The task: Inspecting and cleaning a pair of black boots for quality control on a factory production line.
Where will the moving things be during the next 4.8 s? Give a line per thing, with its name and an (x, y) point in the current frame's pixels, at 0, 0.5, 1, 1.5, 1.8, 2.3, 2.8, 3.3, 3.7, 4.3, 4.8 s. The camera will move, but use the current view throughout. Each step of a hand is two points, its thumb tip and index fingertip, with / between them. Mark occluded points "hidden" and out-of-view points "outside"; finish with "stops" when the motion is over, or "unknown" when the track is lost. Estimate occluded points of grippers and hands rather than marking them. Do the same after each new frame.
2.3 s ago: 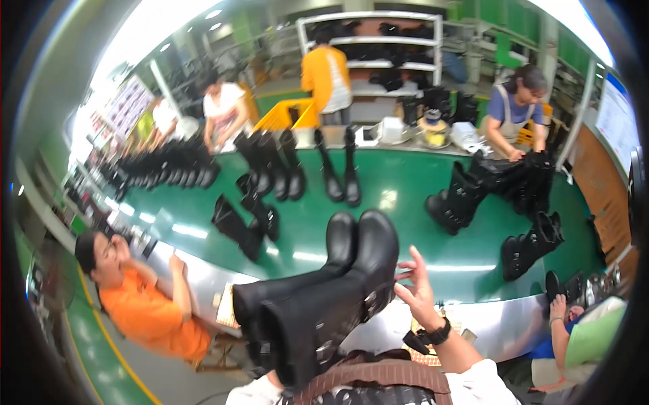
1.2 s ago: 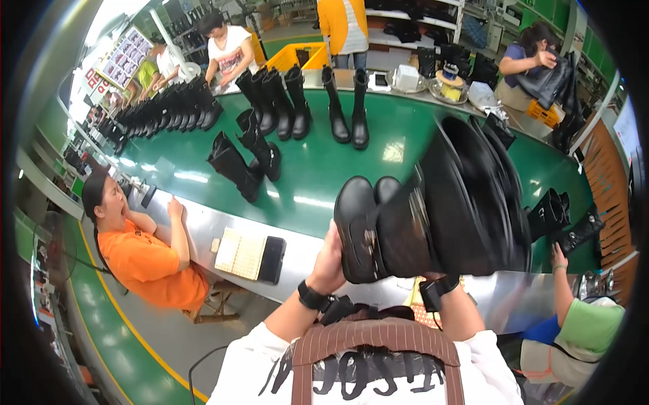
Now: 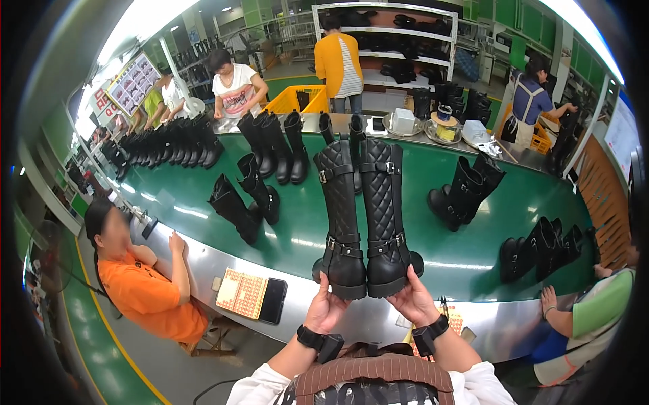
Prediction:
black quilted buckle boot: (342, 223) (328, 226) (411, 306) (406, 270) (397, 194) (394, 168) (383, 163) stops
black quilted buckle boot: (385, 221) (371, 236) (469, 328) (414, 294) (416, 196) (406, 169) (404, 162) stops
left hand: (320, 274)/(340, 268) (321, 278)/(350, 265) (352, 292)/(372, 296) (354, 285)/(365, 292) (337, 310)/(325, 282) (338, 316)/(326, 291) (339, 313)/(326, 286) (340, 311)/(329, 281) (340, 316)/(336, 282) (316, 303)/(323, 272) (309, 306)/(318, 273)
right hand: (411, 265)/(393, 264) (385, 288)/(403, 257) (486, 274)/(500, 200) (432, 242)/(429, 224) (416, 164)/(427, 165) (402, 142)/(414, 128) (408, 239)/(410, 234) (426, 372)/(425, 376) (398, 392)/(399, 394) outside (316, 398)/(325, 400)

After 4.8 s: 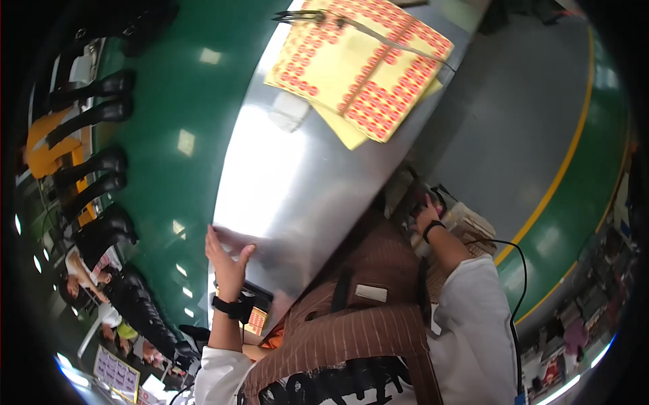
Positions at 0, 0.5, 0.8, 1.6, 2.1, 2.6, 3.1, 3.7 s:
left hand: (254, 248)/(209, 227) (272, 246)/(222, 227) (275, 241)/(225, 224) (275, 213)/(223, 202) (263, 202)/(219, 195) (264, 202)/(221, 194) (268, 208)/(223, 199) (204, 245)/(175, 256)
right hand: (412, 228)/(418, 216) (394, 194)/(389, 179) (380, 168)/(375, 155) (379, 122)/(377, 113) (405, 154)/(404, 142) (298, 267)/(293, 259) (220, 204)/(226, 207) (223, 172)/(223, 182)

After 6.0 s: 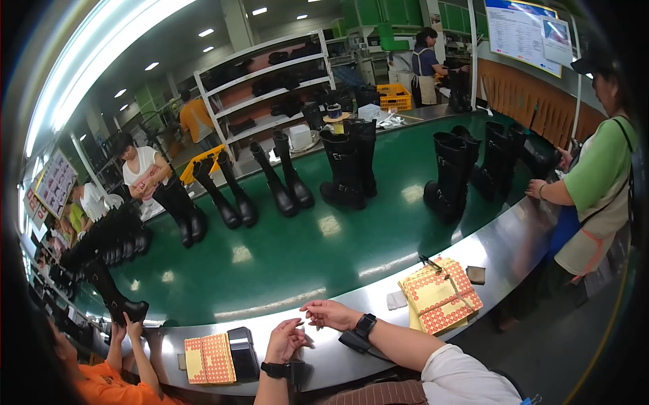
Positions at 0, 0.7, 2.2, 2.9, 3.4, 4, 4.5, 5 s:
black quilted buckle boot: (342, 170) (342, 170) (320, 259) (316, 273) (304, 294) (255, 317) (277, 306) (275, 305)
black quilted buckle boot: (363, 157) (363, 157) (351, 210) (333, 262) (377, 243) (391, 258) (383, 278) (382, 274)
left hand: (294, 321)/(299, 321) (296, 322)/(302, 322) (359, 322)/(309, 283) (347, 311)/(297, 282) (340, 342)/(315, 321) (306, 338)/(292, 329) (328, 345)/(312, 333) (330, 344)/(312, 331)
right hand: (309, 307)/(301, 309) (304, 314)/(298, 316) (343, 240)/(358, 225) (343, 292)/(320, 259) (374, 306)/(384, 258) (370, 312)/(387, 280) (366, 336)/(369, 308) (365, 336)/(366, 306)

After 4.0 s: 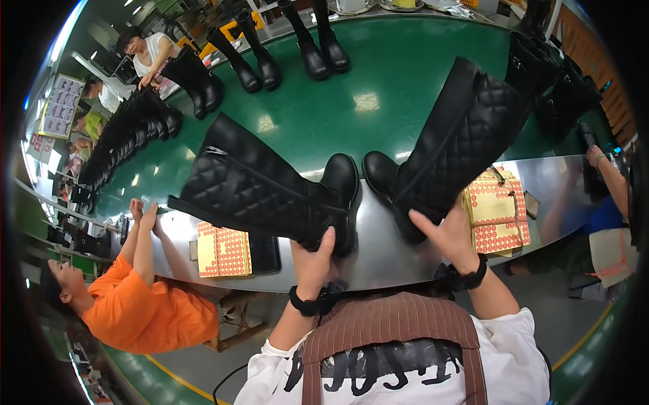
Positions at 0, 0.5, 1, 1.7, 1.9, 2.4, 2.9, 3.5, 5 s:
black quilted buckle boot: (274, 197) (302, 184) (300, 183) (287, 204) (293, 206) (282, 217) (292, 218) (305, 255) (490, 191)
black quilted buckle boot: (454, 152) (440, 173) (444, 168) (443, 177) (443, 181) (447, 192) (520, 187) stops
left hand: (332, 230)/(316, 216) (356, 242)/(340, 223) (358, 241)/(340, 220) (325, 236)/(343, 210) (330, 238)/(347, 211) (346, 237)/(339, 215) (367, 249)/(363, 225) (371, 271)/(362, 239) (390, 228)/(367, 190)
right hand: (416, 212)/(443, 176) (403, 241)/(414, 205) (403, 241)/(412, 203) (440, 214)/(412, 199) (439, 217)/(410, 201) (426, 216)/(418, 205) (406, 196)/(410, 149) (433, 153)/(426, 120) (409, 99)/(392, 108)

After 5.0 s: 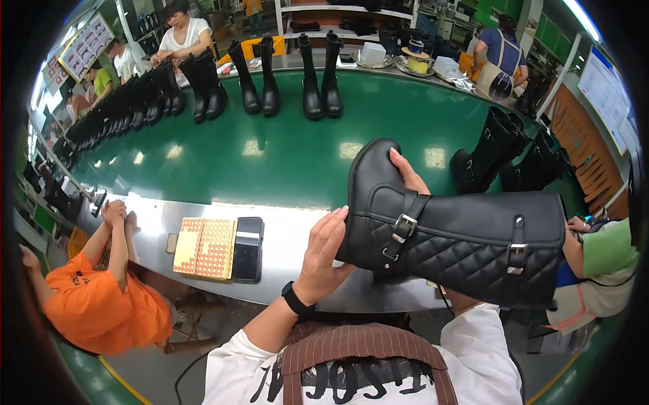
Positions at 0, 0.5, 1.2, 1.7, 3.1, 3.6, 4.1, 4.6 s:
black quilted buckle boot: (446, 233) (444, 256) (449, 258) (457, 263) (391, 139) (321, 154) (286, 138) (358, 146)
left hand: (355, 255)/(345, 213) (358, 209)/(354, 198) (366, 218)/(365, 204) (371, 208)/(365, 211) (385, 239)/(351, 193) (358, 239)/(334, 216) (335, 242)/(310, 214) (391, 255)/(376, 229)
right hand: (392, 151)/(376, 157) (394, 168)/(379, 159) (403, 171)/(387, 163) (406, 178)/(390, 157) (402, 179)/(389, 177) (383, 196)/(390, 183) (469, 240)/(472, 240) (488, 262)/(495, 251)

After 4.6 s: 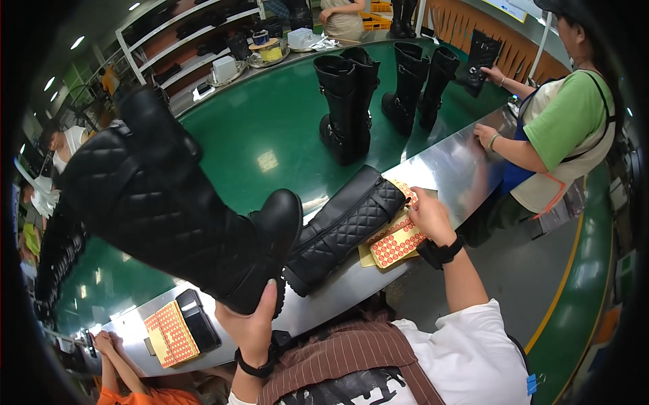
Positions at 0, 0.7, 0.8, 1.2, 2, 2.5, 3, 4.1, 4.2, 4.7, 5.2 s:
black quilted buckle boot: (182, 213) (217, 202) (216, 206) (210, 188) (229, 177) (228, 183) (235, 181) (224, 189) (220, 193) stops
small thread snips: (410, 200) (410, 200) (414, 187) (424, 169) (152, 267) (138, 285) (144, 277) (150, 269) (133, 256) (145, 270) (155, 274)
left hand: (269, 286)/(244, 270) (284, 277)/(258, 262) (286, 277)/(260, 263) (277, 268)/(250, 250) (297, 283)/(266, 258) (298, 287)/(264, 259) (296, 284)/(266, 263) (286, 281)/(257, 269) (284, 281)/(255, 268) unknown
right hand: (412, 210)/(414, 195) (424, 189)/(426, 182) (419, 190)/(423, 184) (436, 163)/(438, 158) (250, 217)/(248, 190) (252, 218)/(251, 192) (245, 217)/(242, 190) (238, 234)/(238, 207) (243, 212)/(252, 186) (243, 228)/(247, 205) (240, 233)/(247, 210)

